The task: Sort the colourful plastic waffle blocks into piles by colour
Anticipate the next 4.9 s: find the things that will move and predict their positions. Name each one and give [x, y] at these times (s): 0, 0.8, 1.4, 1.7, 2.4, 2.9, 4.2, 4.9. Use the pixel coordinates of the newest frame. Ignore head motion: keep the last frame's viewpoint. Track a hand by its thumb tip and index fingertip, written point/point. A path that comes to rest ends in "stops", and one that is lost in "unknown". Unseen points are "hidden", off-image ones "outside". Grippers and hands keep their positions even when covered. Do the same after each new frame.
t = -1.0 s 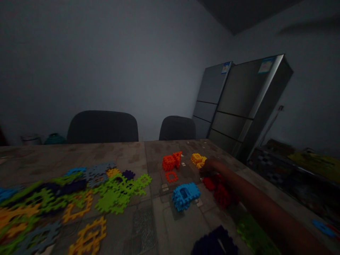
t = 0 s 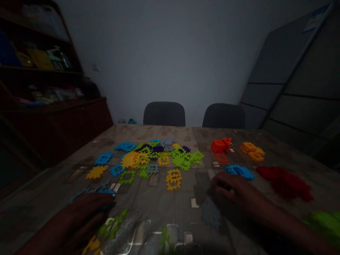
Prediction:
yellow square frame block: [174, 176] [180, 198] [189, 193] [186, 202] [177, 209] [178, 209] [180, 211] [183, 213]
yellow square frame block: [173, 183] [178, 212] [181, 211] [174, 211] [173, 212] [174, 213] hidden hidden
right hand: [218, 188]/[214, 190] [181, 199]/[186, 214] [192, 186]/[185, 186] [188, 193]/[180, 195] [185, 214]/[180, 201] [181, 230]/[179, 200] [181, 222]/[175, 205] [183, 226]/[180, 210]

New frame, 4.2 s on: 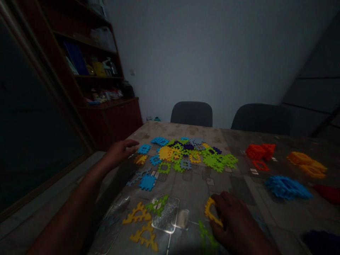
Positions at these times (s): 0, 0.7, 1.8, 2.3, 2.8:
yellow triangle block: [138, 214] [138, 214] hidden hidden [148, 225]
yellow triangle block: [145, 236] [145, 236] hidden hidden [151, 233]
left hand: [143, 147]/[140, 147] [136, 185]/[145, 177] unknown
right hand: [216, 220]/[209, 202] [219, 224]/[214, 209] [217, 228]/[215, 210] [216, 227]/[214, 209] [220, 226]/[216, 212]

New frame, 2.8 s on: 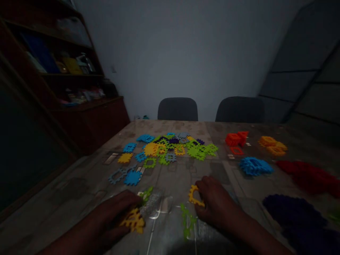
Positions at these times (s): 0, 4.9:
yellow square frame block: [197, 196] [264, 140]
yellow triangle block: [132, 217] [211, 172]
left hand: [126, 230]/[139, 206] [205, 175]/[209, 172]
right hand: [199, 207]/[196, 196] [259, 142]/[261, 144]

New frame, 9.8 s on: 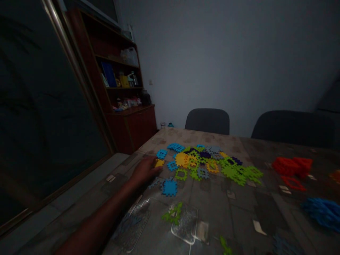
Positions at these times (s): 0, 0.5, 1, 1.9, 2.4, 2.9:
solid yellow square block: [159, 164] [169, 168] [172, 167] [178, 167] [172, 162] [177, 160]
yellow openwork waffle block: [190, 160] [190, 160] [190, 160] [191, 161] [193, 171] [196, 178]
left hand: [160, 166]/[159, 160] [168, 172]/[171, 157] [182, 166]/[183, 157] [177, 171]/[179, 157] [176, 166]/[177, 153] [180, 163]/[179, 151]

